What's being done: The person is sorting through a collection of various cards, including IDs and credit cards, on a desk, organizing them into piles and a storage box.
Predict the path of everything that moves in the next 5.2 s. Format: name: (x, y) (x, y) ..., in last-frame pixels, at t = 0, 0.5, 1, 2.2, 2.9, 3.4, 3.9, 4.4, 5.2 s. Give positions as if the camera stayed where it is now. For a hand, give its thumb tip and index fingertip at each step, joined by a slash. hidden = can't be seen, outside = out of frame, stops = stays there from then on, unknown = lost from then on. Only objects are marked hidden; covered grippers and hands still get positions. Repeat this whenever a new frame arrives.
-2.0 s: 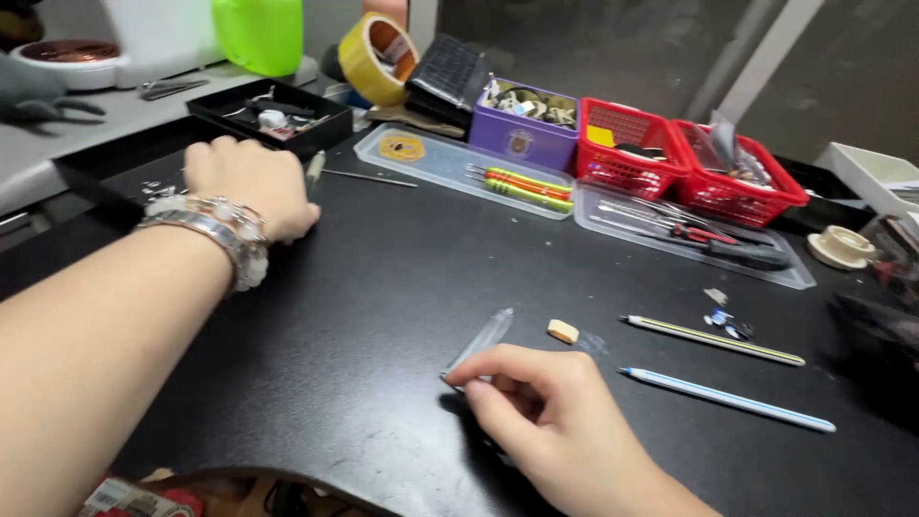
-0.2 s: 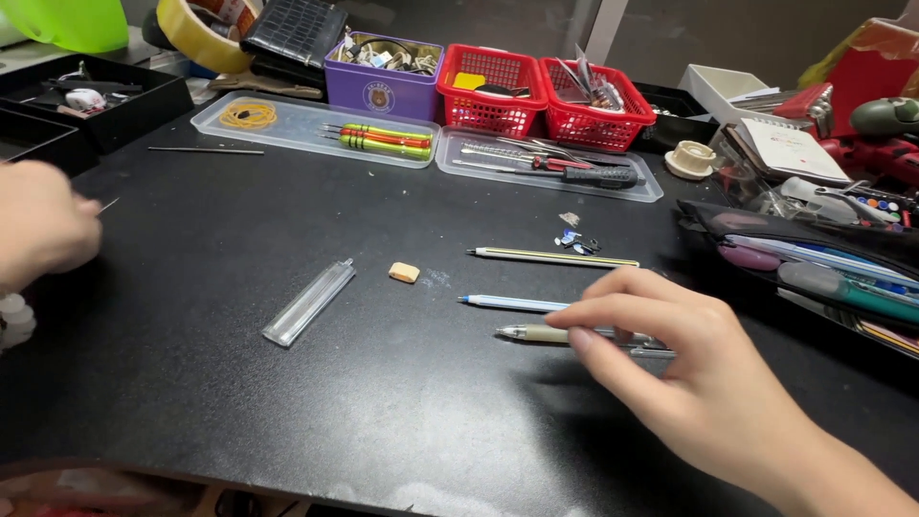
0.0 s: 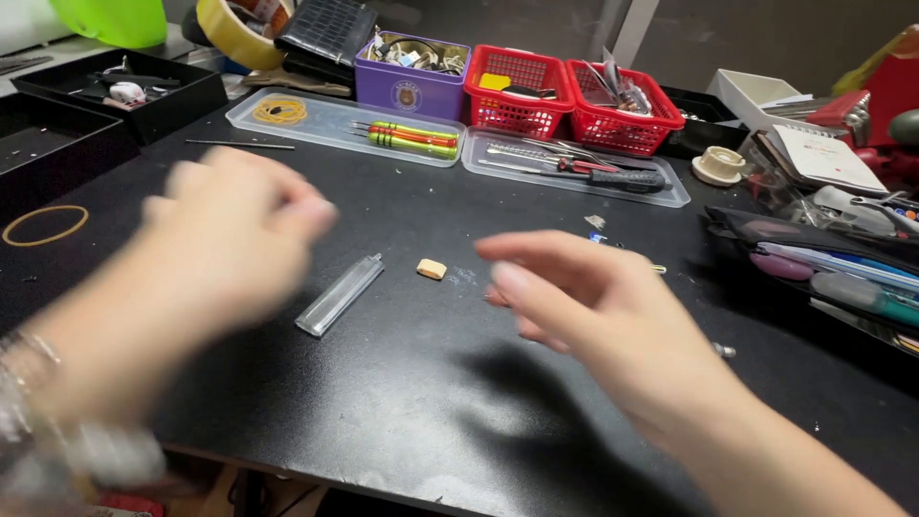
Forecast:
clear pencil lead case: (339, 296) (346, 289) (353, 282) (355, 271) (349, 271) (353, 272) (358, 272) (364, 272) (361, 282)
beige lead case cap: (431, 269) (431, 269) (431, 269) (431, 269) (438, 195) (384, 156) (351, 102) (384, 194) (371, 229)
thin pencil lead: hidden (436, 259) hidden (407, 221) (398, 219) (363, 205) hidden hidden hidden
left hand: (317, 207)/(308, 222) (431, 259)/(420, 264) (351, 268)/(336, 289) (341, 254)/(353, 259) (332, 252)/(343, 261) (336, 255)/(347, 263) (340, 256)/(352, 268) (343, 258)/(354, 274) (342, 265)/(356, 284)
right hand: (502, 286)/(476, 263) (441, 252)/(443, 263) (446, 220)/(447, 226) (421, 239)/(424, 223) (427, 202)/(437, 206) (378, 162)/(391, 164) (350, 110)/(348, 121) (375, 212)/(377, 192) (369, 236)/(362, 231)

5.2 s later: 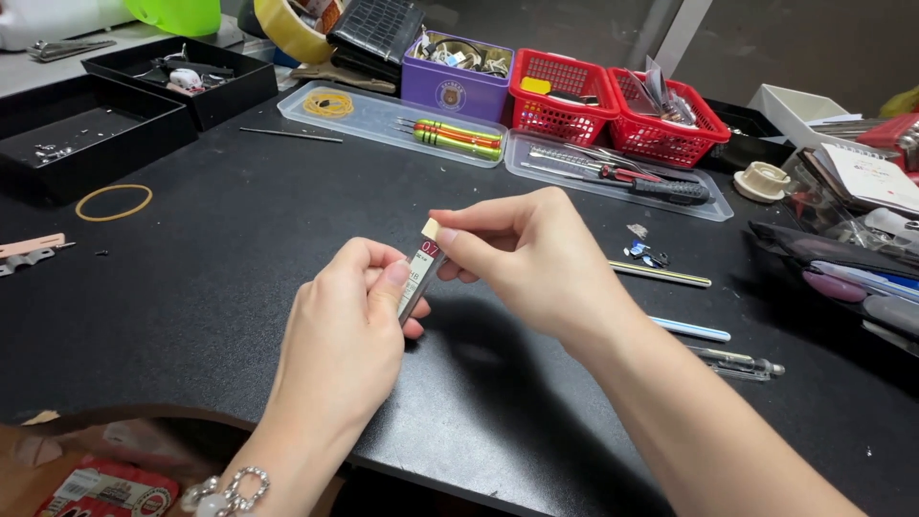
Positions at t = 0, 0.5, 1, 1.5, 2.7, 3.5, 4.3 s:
clear pencil lead case: (418, 280) (564, 270) outside outside hidden hidden hidden
beige lead case cap: (432, 228) (598, 228) hidden hidden hidden hidden hidden
small metal bracket: (24, 260) hidden hidden hidden (3, 260) (102, 111) (115, 106)
left hand: (397, 263)/(408, 282) (556, 255)/(558, 270) (807, 316)/(811, 336) (692, 297)/(700, 307) (47, 264)/(29, 273) (118, 118)/(86, 128) (117, 110)/(106, 96)
right hand: (430, 236)/(420, 230) (596, 250)/(589, 240) outside outside (265, 325)/(262, 330) (266, 319)/(258, 317) (270, 312)/(265, 318)

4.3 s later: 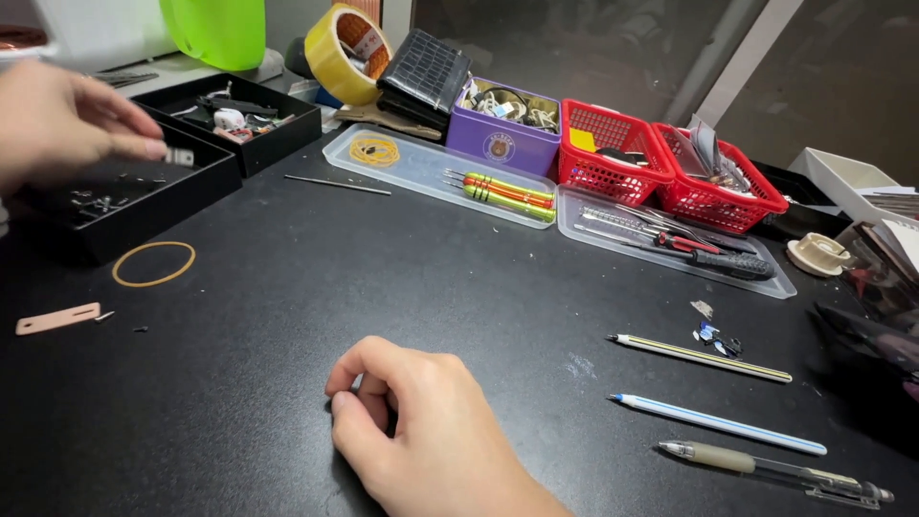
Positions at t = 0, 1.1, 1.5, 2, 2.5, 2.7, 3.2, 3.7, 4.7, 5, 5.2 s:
flat pink slotted strip: (57, 319) (68, 311) (41, 304) (234, 119) hidden hidden hidden hidden hidden hidden hidden
tan rubber band: (154, 263) (154, 263) (154, 263) (154, 263) (170, 260) (172, 261) (366, 100) (377, 151) hidden hidden hidden
thin metal rod: (337, 184) (337, 184) (337, 184) (337, 184) (337, 184) (337, 184) (337, 184) (337, 184) (622, 197) (658, 212) hidden
left hand: (169, 151)/(158, 135) (75, 319)/(53, 295) (65, 278)/(60, 295) (231, 106)/(221, 119) (167, 278)/(152, 285) (163, 272)/(140, 284) (355, 94)/(343, 99) (332, 156)/(324, 146) (584, 187)/(579, 183) (618, 196)/(614, 192) (619, 175)/(611, 171)
right hand: (345, 406)/(338, 411) (350, 407)/(339, 411) (355, 407)/(350, 410) (363, 390)/(354, 395) (357, 399)/(346, 406) (355, 400)/(347, 408) (362, 401)/(347, 400) (357, 400)/(344, 394) (335, 355)/(313, 382) unknown

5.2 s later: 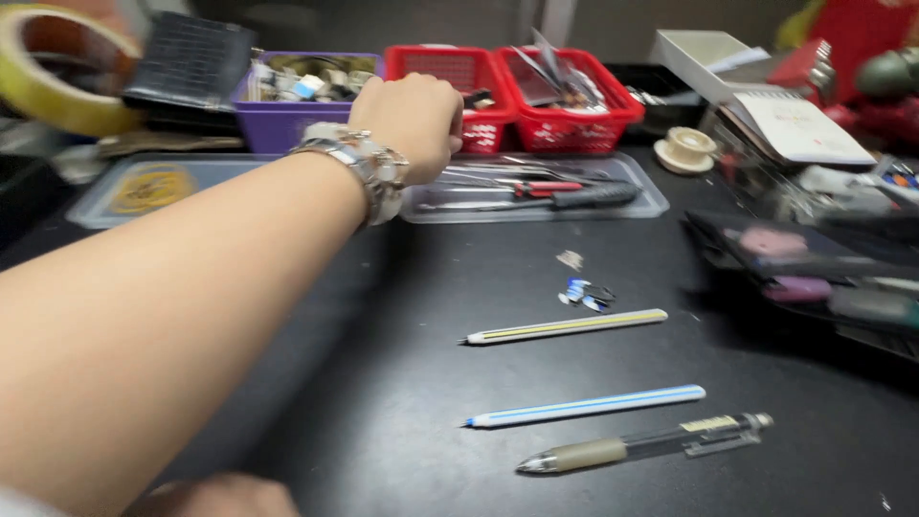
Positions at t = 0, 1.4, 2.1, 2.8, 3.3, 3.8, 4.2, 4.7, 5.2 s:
clear mechanical pencil with beige grip: (646, 445) (646, 445) (646, 445) (646, 445) (646, 445) outside outside hidden hidden
blue and white striped pen: (584, 406) (584, 406) (584, 406) (584, 406) (584, 406) (593, 406) (682, 384) outside outside
left hand: (451, 141)/(443, 138) outside outside outside (302, 295)/(290, 290) (547, 428)/(515, 410) (632, 387)/(608, 389) (909, 307)/(885, 306) (895, 299)/outside

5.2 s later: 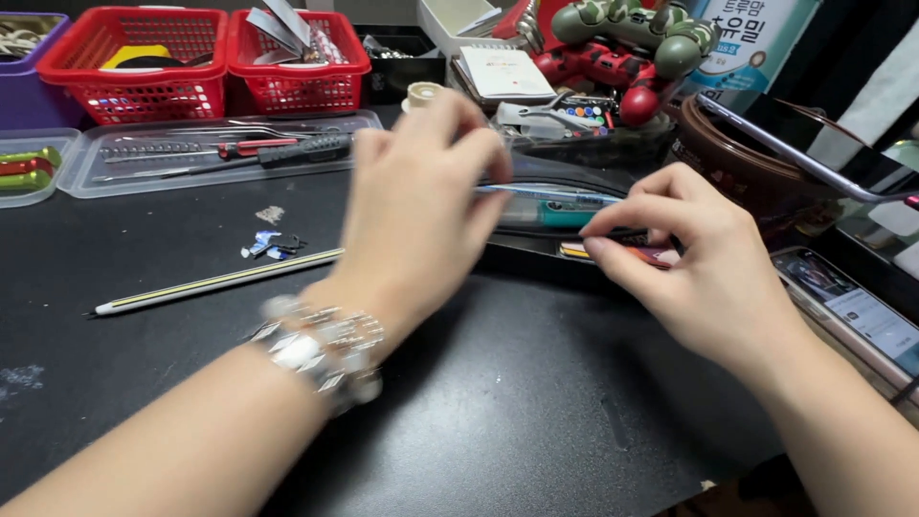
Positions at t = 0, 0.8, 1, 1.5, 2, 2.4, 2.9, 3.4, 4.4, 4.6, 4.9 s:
yellow and black striped pen: (223, 281) (523, 259) (576, 247) (557, 187) (551, 198) (573, 197) stops
bunch of black and blue scraps: (279, 244) (279, 244) (279, 244) (278, 244) (310, 240) (321, 239) (290, 185) hidden hidden hidden hidden
left hand: (489, 199)/(490, 181) (496, 255)/(472, 238) (562, 236)/(528, 197) (295, 271)/(281, 197) (286, 249)/(308, 235) (282, 251)/(288, 251) (277, 192)/(290, 195) (506, 35)/(499, 43) (571, 38)/(578, 26) (572, 38)/(574, 37) (573, 39)/(560, 11)
right hand: (591, 247)/(585, 237) (549, 281)/(525, 252) (594, 255)/(582, 246) (586, 200)/(585, 186) (541, 202)/(525, 189) (473, 268)/(459, 269) (477, 321)/(460, 319) (462, 306)/(445, 303) (480, 291)/(461, 283) (481, 293)/(458, 284) (487, 296)/(465, 286)

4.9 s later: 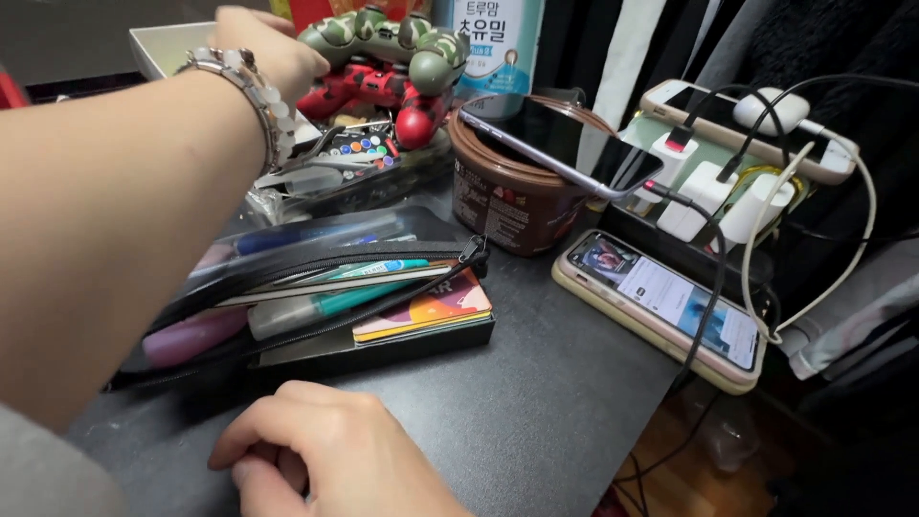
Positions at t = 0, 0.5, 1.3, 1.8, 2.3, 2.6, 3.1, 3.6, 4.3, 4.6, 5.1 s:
yellow and black striped pen: (340, 284) (340, 284) (340, 284) (340, 284) (340, 284) (340, 284) (340, 284) (340, 284) (340, 284) (340, 284) (350, 252)
black mesh pencil pouch: (302, 290) (302, 290) (302, 290) (302, 290) (302, 290) (302, 290) (302, 290) (302, 290) (302, 290) (302, 290) (348, 250)
left hand: (328, 68)/(302, 39) outside outside outside (246, 78)/(262, 87) (305, 85)/(308, 97) (325, 86)/(320, 90) (344, 85)/(340, 82) (250, 67)/(250, 63) (106, 423)/(25, 381) (109, 270)/(140, 253)
right hand: (260, 460)/(223, 464) (250, 466)/(223, 472) (254, 483)/(235, 490) (240, 498)/(215, 504) (251, 483)/(225, 496) (239, 473)/(235, 490) (259, 447)/(235, 482) (237, 445)/(235, 464) (273, 441)/(248, 443) (434, 346)/(418, 335) (454, 343)/(461, 268)

